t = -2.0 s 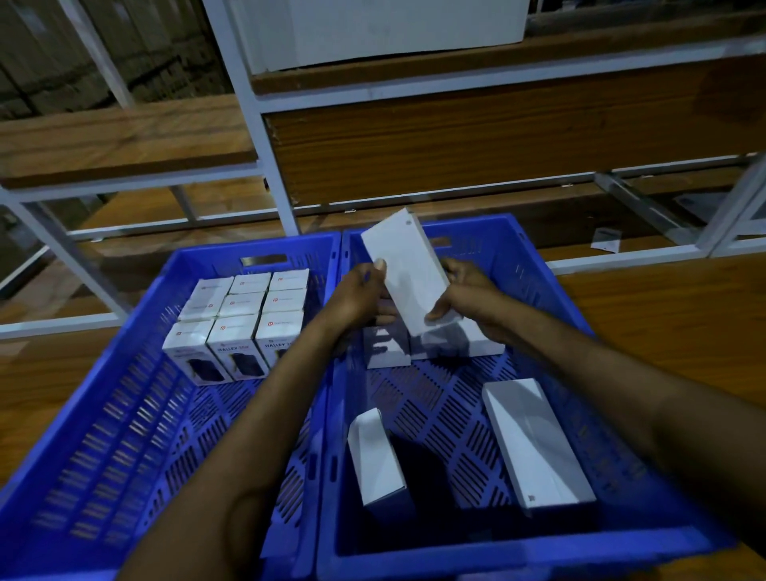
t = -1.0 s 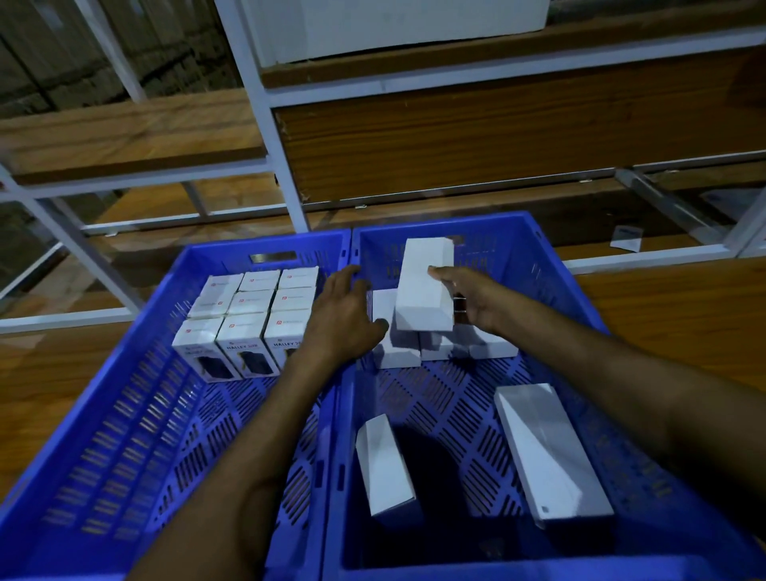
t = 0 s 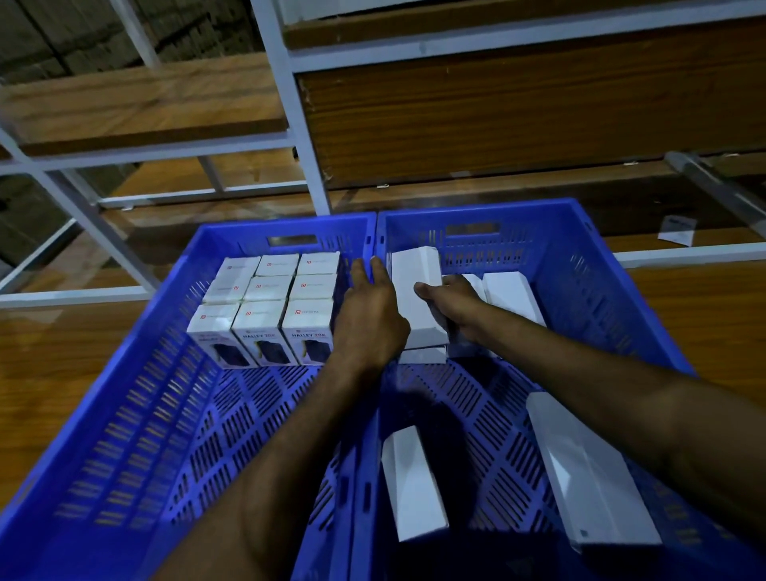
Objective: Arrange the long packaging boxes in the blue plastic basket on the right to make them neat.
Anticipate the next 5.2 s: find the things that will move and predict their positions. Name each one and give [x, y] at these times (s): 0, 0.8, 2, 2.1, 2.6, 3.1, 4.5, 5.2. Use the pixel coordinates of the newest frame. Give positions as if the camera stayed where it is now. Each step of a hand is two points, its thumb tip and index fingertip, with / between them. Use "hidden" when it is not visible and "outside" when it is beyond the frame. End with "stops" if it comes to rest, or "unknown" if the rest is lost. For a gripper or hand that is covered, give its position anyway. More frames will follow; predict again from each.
long white box: [414, 485] [414, 485] [493, 505] [498, 506] [489, 327] [484, 290] [470, 309] [483, 309]
left hand: [386, 318]/[373, 263] [385, 314]/[370, 259] [387, 310]/[372, 259] [387, 311]/[372, 260] [387, 313]/[371, 258] [385, 313]/[373, 258] [432, 322]/[434, 289] [443, 339]/[449, 309]
right hand: [416, 284]/[429, 294] [418, 309]/[434, 310] [474, 470]/[456, 450] [482, 470]/[460, 448] [509, 297]/[497, 306] [493, 283]/[488, 284] [469, 296]/[488, 314] [530, 398]/[541, 380]

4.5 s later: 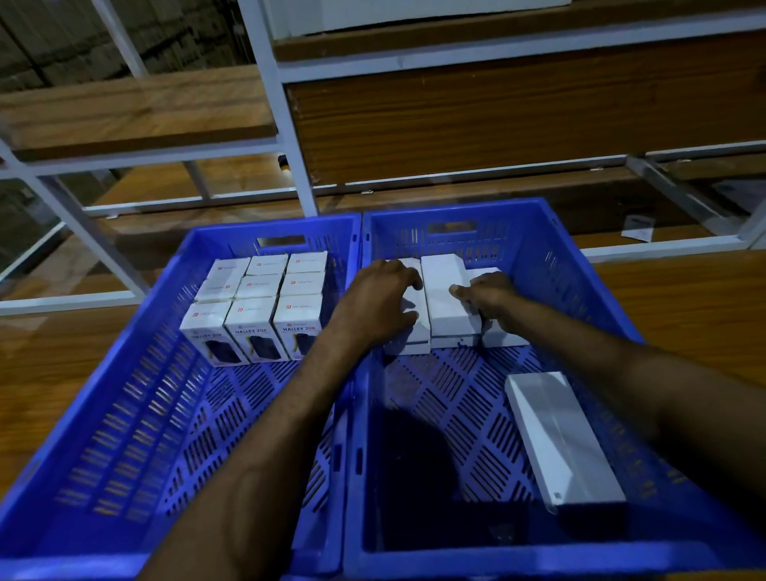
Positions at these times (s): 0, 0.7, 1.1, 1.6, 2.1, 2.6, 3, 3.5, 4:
long white box: [564, 440] [564, 440] [566, 441] [565, 442] [571, 452] [515, 377] [529, 351] [516, 367] [500, 351]
left hand: [415, 310]/[416, 281] [426, 327]/[431, 300] [435, 346]/[475, 285] [474, 336]/[473, 285] [478, 337]/[477, 288] [502, 396]/[492, 382] [493, 375]/[505, 338] [474, 349]/[517, 317] [474, 333]/[478, 307]
right hand: [450, 289]/[468, 304] [508, 379]/[517, 364] [517, 419]/[507, 387] [544, 420]/[498, 374] [542, 414]/[505, 382] [510, 346]/[488, 322] [508, 300]/[491, 313] [520, 325]/[488, 318] [526, 328]/[495, 293]

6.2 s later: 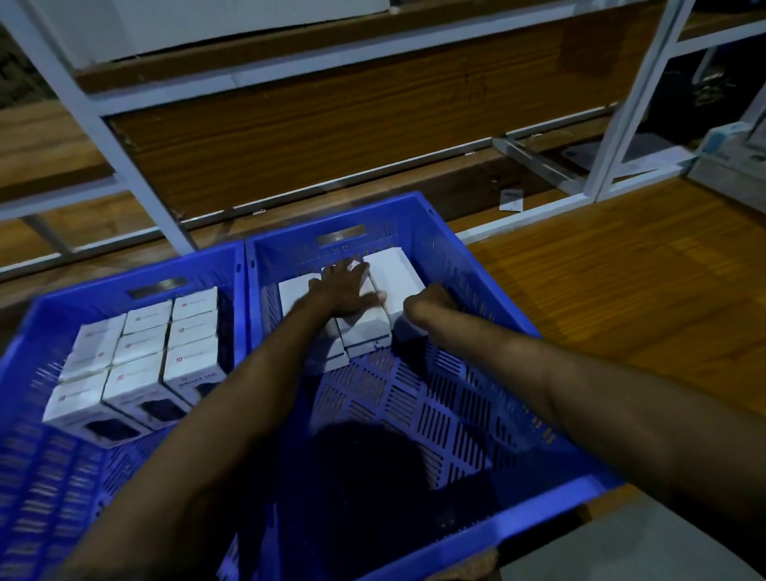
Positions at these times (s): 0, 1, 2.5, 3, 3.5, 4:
left hand: [385, 299]/[365, 263] [323, 363]/[342, 280] [141, 362]/[152, 317] [124, 438]/[88, 359] [149, 395]/[115, 335] [150, 338]/[141, 313]
right hand: [414, 305]/[432, 296] [409, 342]/[397, 272] [259, 325]/[249, 292] [172, 373]/[187, 362] [179, 351]/[209, 348] [188, 309]/[230, 292]

